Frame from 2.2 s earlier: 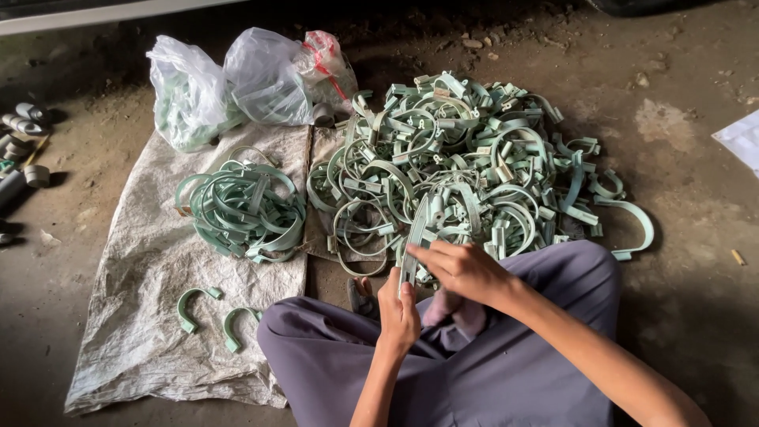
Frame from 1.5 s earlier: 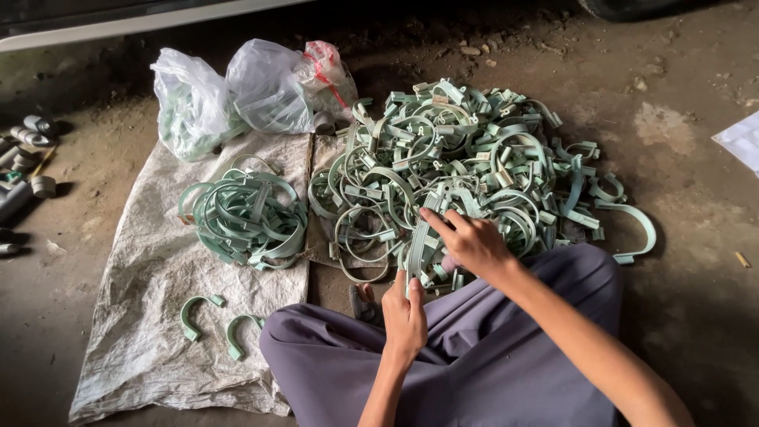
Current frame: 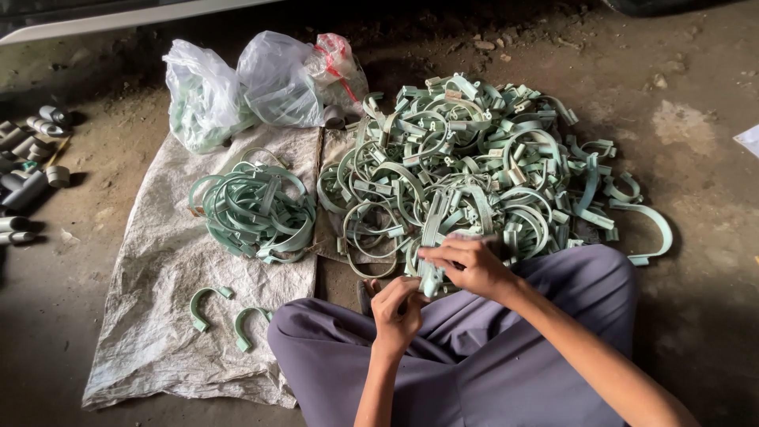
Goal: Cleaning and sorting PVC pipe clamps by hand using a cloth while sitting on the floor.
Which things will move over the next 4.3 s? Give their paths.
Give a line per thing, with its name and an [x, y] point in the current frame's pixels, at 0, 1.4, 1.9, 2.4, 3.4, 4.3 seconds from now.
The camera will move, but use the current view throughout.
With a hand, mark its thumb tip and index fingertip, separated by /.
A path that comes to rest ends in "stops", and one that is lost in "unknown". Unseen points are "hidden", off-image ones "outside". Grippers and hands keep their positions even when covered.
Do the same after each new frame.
pale green PVC pipe clamp: [432, 243] [408, 257] [408, 259] [397, 257] [404, 263] [402, 242]
mauve cleaning cloth: [477, 247] [436, 297] [449, 293] [428, 287] [438, 296] [431, 280]
left hand: [413, 288]/[425, 296] [418, 276]/[411, 254] [412, 277]/[398, 240] [405, 274]/[388, 243] [383, 259]/[388, 244] [402, 270]/[404, 251]
right hand: [430, 262]/[420, 251] [423, 287]/[417, 290] [441, 267]/[435, 256] [416, 288]/[410, 286] [402, 294]/[415, 294] [410, 264]/[402, 258]

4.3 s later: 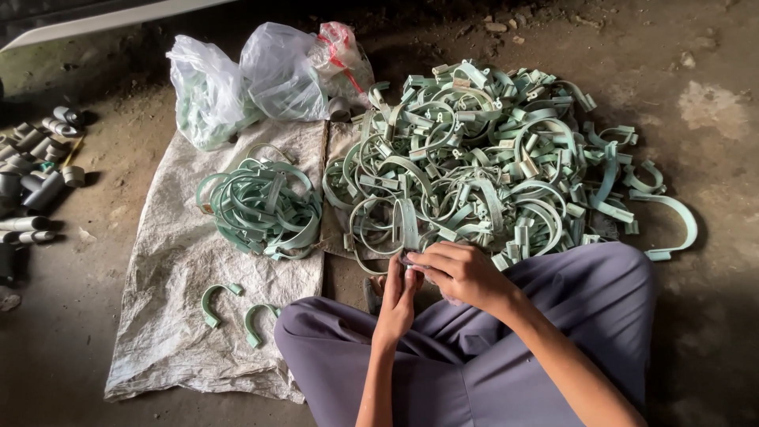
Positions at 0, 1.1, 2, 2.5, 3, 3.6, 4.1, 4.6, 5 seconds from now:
pale green PVC pipe clamp: [409, 241] [407, 238] [416, 255] [430, 253] [450, 227] [430, 244] [403, 278] [399, 281] [381, 317]
mauve cleaning cloth: [439, 282] [447, 279] [448, 279] [456, 267] [461, 262] [439, 292] [426, 326] [421, 326] [428, 273]
left hand: [409, 270]/[412, 250] [407, 275]/[411, 256] [413, 265]/[423, 263] [420, 273]/[429, 274] [416, 281]/[439, 275] [377, 257]/[368, 235] [341, 268]/[354, 249] [341, 266]/[356, 251] [339, 261]/[356, 248]
right hand: [417, 266]/[408, 259] [418, 252]/[407, 243] [420, 250]/[409, 245] [437, 247]/[432, 245] [460, 233]/[453, 215] [428, 241]/[430, 247] [406, 276]/[408, 283] [394, 284]/[398, 287] [423, 239]/[413, 230]

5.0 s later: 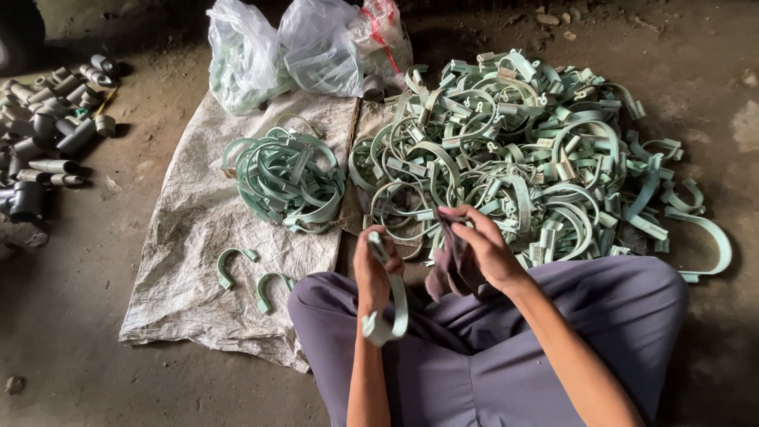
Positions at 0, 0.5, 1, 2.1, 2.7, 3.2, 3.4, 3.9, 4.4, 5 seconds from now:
pale green PVC pipe clamp: [398, 299] [393, 308] [398, 299] [412, 305] [420, 313] [446, 331] [445, 317] [426, 315] [420, 340] [414, 337]
mauve cleaning cloth: [453, 261] [366, 235] [352, 246] [378, 238] [411, 240] [472, 248] [476, 247] [449, 264] [451, 283] [444, 271]
left hand: [363, 238]/[381, 227] [362, 243]/[365, 249] [325, 247]/[331, 256] [370, 246]/[374, 252] [413, 254]/[412, 251] [474, 276]/[445, 235] [415, 255]/[429, 237] [400, 243]/[426, 241] [448, 285]/[436, 256] [422, 254]/[429, 245]
right hand: [453, 227]/[444, 216] [428, 222]/[426, 232] [408, 279]/[402, 278] [406, 277]/[396, 267] [444, 238]/[433, 235] [488, 211]/[472, 223] [511, 218]/[510, 195] [445, 274]/[445, 232] [434, 277]/[458, 271] [434, 269]/[451, 249]

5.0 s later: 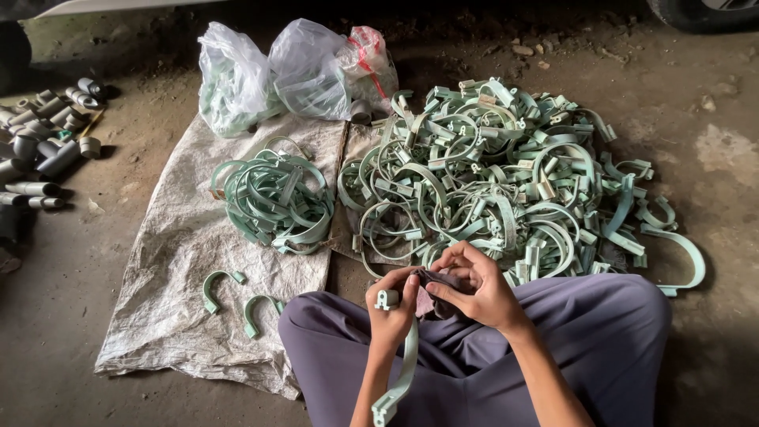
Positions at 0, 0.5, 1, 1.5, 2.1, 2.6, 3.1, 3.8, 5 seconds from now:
pale green PVC pipe clamp: [409, 358] [414, 332] [425, 316] [432, 336] [438, 355] [434, 364] [433, 349] [432, 344] [411, 298]
mauve cleaning cloth: [436, 291] [447, 292] [446, 284] [428, 296] [435, 296] [437, 305] [427, 298] [424, 294] [470, 292]
left hand: [415, 275]/[421, 265] [387, 264]/[401, 259] [395, 267]/[408, 264] [391, 273]/[408, 270] [402, 286]/[415, 285] [405, 287]/[419, 287] [405, 270]/[414, 264] [399, 271]/[404, 264] [342, 285]/[353, 286]
right hand: [427, 289]/[443, 269] [436, 266]/[440, 259] [422, 279]/[423, 274] [411, 286]/[409, 279] [413, 298]/[421, 290] [416, 300]/[423, 294] [414, 288]/[419, 291] [412, 286]/[414, 287] [457, 270]/[456, 267]

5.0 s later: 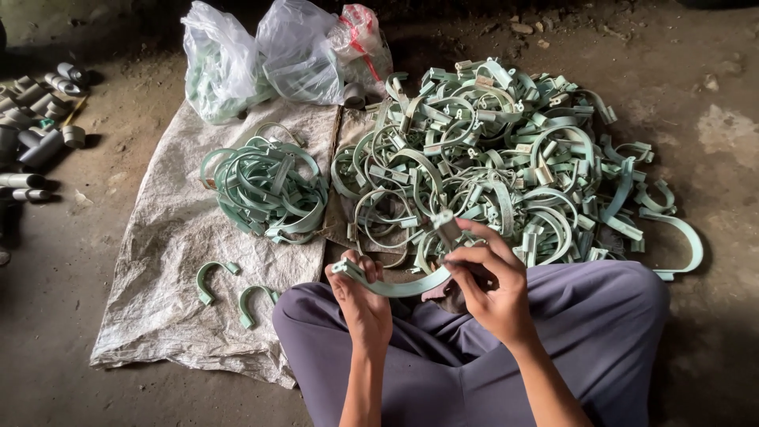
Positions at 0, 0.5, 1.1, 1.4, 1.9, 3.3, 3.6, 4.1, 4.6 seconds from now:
pale green PVC pipe clamp: [404, 288] [455, 315] [417, 305] [437, 329] [424, 303] [432, 255] [427, 279] [434, 255] [428, 296]
mauve cleaning cloth: [465, 282] [455, 270] [428, 274] [435, 286] [452, 276] [464, 269] [484, 269] [470, 277] [471, 279]
left hand: [333, 276]/[344, 276] [405, 273]/[398, 241] [389, 259]/[404, 235] [395, 268]/[403, 242] [385, 264]/[390, 238] [426, 276]/[433, 277] [404, 271]/[420, 276] [431, 280]/[437, 280] [381, 270]/[383, 275]
right hand: [451, 259]/[450, 256] [434, 262]/[436, 258] [411, 271]/[412, 271] [415, 272]/[418, 275] [467, 244]/[465, 244] [472, 247]/[472, 243] [479, 254]/[480, 248] [449, 262]/[453, 266] [484, 263]/[485, 256]

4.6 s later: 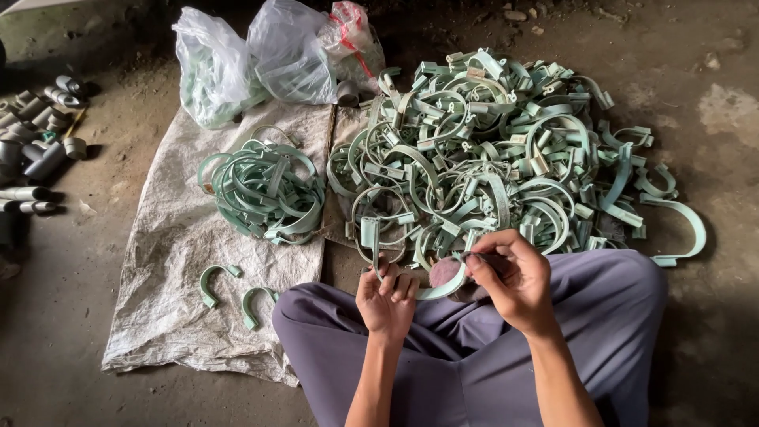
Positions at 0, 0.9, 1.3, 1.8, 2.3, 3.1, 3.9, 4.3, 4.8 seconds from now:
pale green PVC pipe clamp: [421, 293] [415, 313] [421, 301] [416, 281] [418, 280] [412, 297] [398, 295] [386, 298] [383, 311]
mauve cleaning cloth: [460, 275] [445, 267] [444, 266] [432, 261] [441, 256] [440, 262] [420, 272] [413, 284] [407, 284]
left hand: [375, 269]/[377, 274] [386, 254]/[412, 260] [409, 258]/[420, 255] [402, 259]/[412, 269] [406, 257]/[414, 266] [405, 258]/[412, 267] [373, 255]/[385, 257] [362, 256]/[374, 259] [354, 255]/[364, 261]
right hand: [472, 259]/[474, 252] [420, 253]/[420, 253] [420, 251]/[420, 252] [413, 253]/[406, 253] [434, 234]/[434, 236] [423, 249]/[424, 250] [392, 264]/[400, 270] [385, 286]/[391, 295] [386, 308]/[383, 317]

